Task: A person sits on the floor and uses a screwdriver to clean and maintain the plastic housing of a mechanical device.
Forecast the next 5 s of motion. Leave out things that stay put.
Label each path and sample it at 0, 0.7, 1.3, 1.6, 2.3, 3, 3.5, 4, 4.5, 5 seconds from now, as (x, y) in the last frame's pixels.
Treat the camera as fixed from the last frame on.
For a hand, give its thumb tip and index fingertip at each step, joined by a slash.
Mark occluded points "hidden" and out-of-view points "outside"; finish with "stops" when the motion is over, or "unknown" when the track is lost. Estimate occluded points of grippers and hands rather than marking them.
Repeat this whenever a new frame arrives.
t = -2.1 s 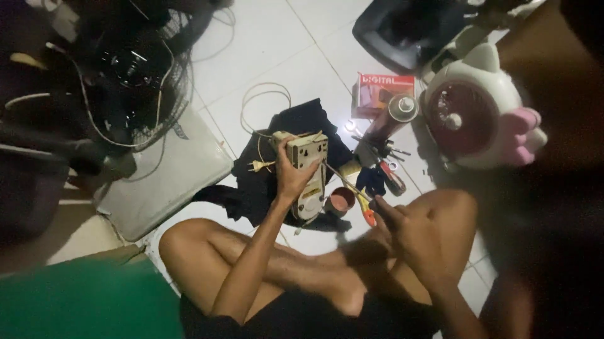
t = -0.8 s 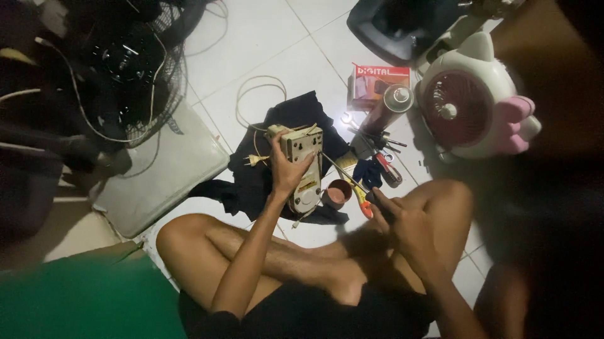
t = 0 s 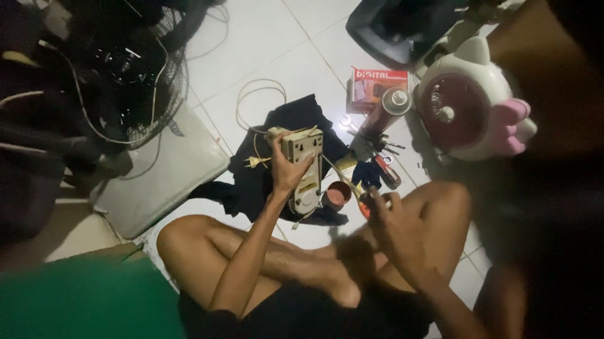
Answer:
long screwdriver with dark handle: (358, 192) (367, 183) (372, 172) (367, 173) (369, 170) (363, 167) (365, 170) (360, 168) stops
left hand: (313, 158)/(289, 134) (311, 160)/(290, 135) (314, 152)/(286, 134) (309, 148)/(283, 132) (304, 151)/(279, 136) (303, 144)/(279, 130) (302, 145)/(280, 129) (299, 144)/(274, 127) stops
right hand: (385, 218)/(381, 189) (398, 208)/(392, 170) (402, 200)/(400, 174) (386, 189)/(405, 169) (391, 186)/(416, 179) (386, 191)/(405, 164) (379, 179)/(404, 180) (385, 180)/(384, 174) (377, 185)/(377, 173) (374, 183)/(374, 164)

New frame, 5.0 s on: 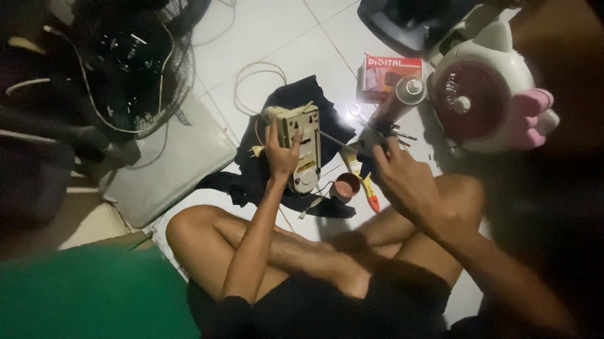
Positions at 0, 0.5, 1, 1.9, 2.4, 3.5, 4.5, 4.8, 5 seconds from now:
cream plastic fan base with power cord: (301, 147) (300, 148) (299, 148) (300, 145) (300, 146) (299, 147) (296, 141) (289, 139) (282, 131)
long screwdriver with dark handle: (361, 154) (366, 156) (362, 152) (362, 148) (365, 147) (360, 156) (357, 151) (358, 152) (362, 178)
left hand: (302, 130)/(277, 116) (300, 132)/(278, 114) (300, 132)/(277, 114) (302, 130)/(282, 115) (303, 130)/(282, 115) (301, 131)/(285, 118) (309, 151)/(293, 151) (296, 151)/(289, 146) (294, 153)/(284, 142)
right hand: (378, 170)/(379, 150) (374, 170)/(387, 155) (375, 169)/(386, 166) (373, 166)/(377, 161) (367, 151)/(371, 147) (366, 163)/(363, 153) (361, 162)/(358, 156) (370, 188)/(370, 161) (376, 215)/(372, 182)

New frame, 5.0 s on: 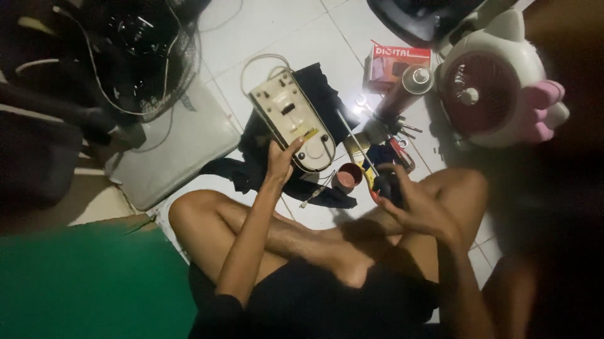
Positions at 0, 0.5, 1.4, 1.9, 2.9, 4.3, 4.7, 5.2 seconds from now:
cream plastic fan base with power cord: (293, 118) (297, 113) (301, 113) (305, 118) (315, 126) (308, 121) (304, 118) (302, 115)
long screwdriver with dark handle: (372, 168) (367, 194) (367, 194) (366, 182) (353, 158) (361, 164) (351, 160) (354, 151)
left hand: (304, 140)/(294, 129) (306, 148)/(295, 130) (313, 151)/(299, 126) (314, 155)/(302, 128) (322, 151)/(302, 125) (313, 135)/(293, 132) (307, 138)/(305, 138) (305, 138)/(313, 135)
right hand: (384, 206)/(381, 172) (389, 221)/(380, 199) (387, 217)/(378, 194) (390, 201)/(375, 177) (369, 165)/(373, 146) (390, 177)/(409, 166) (370, 181)/(392, 157) (374, 172)/(392, 134)

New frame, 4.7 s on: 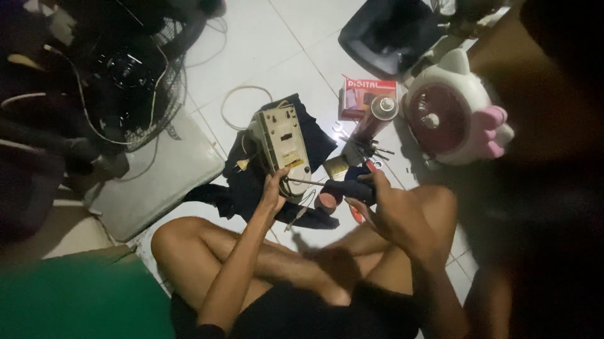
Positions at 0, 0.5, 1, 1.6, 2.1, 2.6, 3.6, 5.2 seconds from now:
long screwdriver with dark handle: (330, 186) (331, 177) (342, 167) (337, 173) (341, 162) (335, 164) (342, 175) (336, 188)
left hand: (289, 168)/(287, 168) (287, 168)/(294, 164) (297, 170)/(299, 167) (293, 178)/(300, 169) (299, 175)/(302, 170) (311, 188)/(301, 176) (302, 186)/(290, 171) (295, 179)/(283, 168)
right hand: (349, 204)/(366, 180) (351, 195)/(363, 159) (357, 180)/(377, 160) (345, 183)/(355, 156) (368, 160)/(381, 140) (361, 161)/(378, 132) (382, 182)/(385, 143) (356, 200)/(376, 199)

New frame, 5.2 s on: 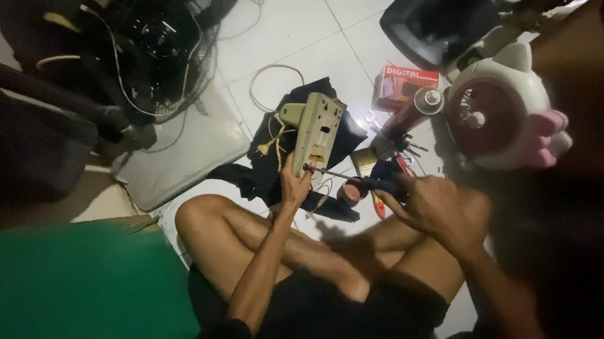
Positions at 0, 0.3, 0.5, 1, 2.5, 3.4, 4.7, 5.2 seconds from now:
long screwdriver with dark handle: (361, 181) (357, 184) (350, 194) (358, 197) (361, 207) (376, 192) (362, 199) (362, 199)
left hand: (316, 165)/(304, 152) (314, 164)/(301, 155) (314, 163)/(300, 152) (315, 163)/(302, 150) (311, 172)/(305, 152) (291, 156)/(292, 144) (290, 147)/(284, 136) (290, 146)/(284, 138)
right hand: (382, 196)/(403, 197) (420, 217)/(420, 213) (378, 209)/(361, 185) (370, 211)/(370, 211) (388, 210)/(395, 223) (395, 221)/(395, 194) (376, 216)/(378, 202) (378, 219)/(378, 204)

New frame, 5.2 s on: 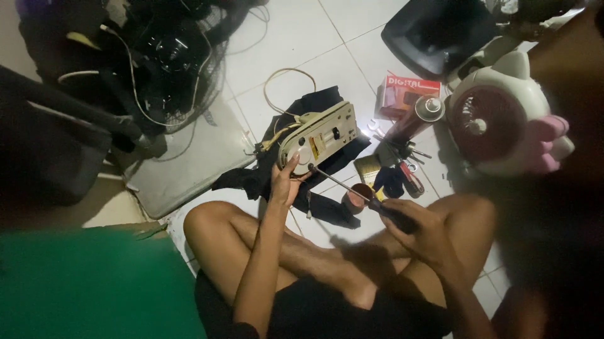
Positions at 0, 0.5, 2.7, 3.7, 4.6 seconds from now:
cream plastic fan base with power cord: (317, 139) (320, 140) (326, 134) stops
left hand: (299, 153)/(293, 147) (302, 158)/(299, 148) (315, 155)/(300, 140) (317, 154)/(305, 141) (319, 159)/(312, 140)
right hand: (385, 222)/(385, 206) (387, 231)/(379, 207) (420, 204)/(410, 228) (399, 220)/(404, 237) (377, 217)/(381, 202)

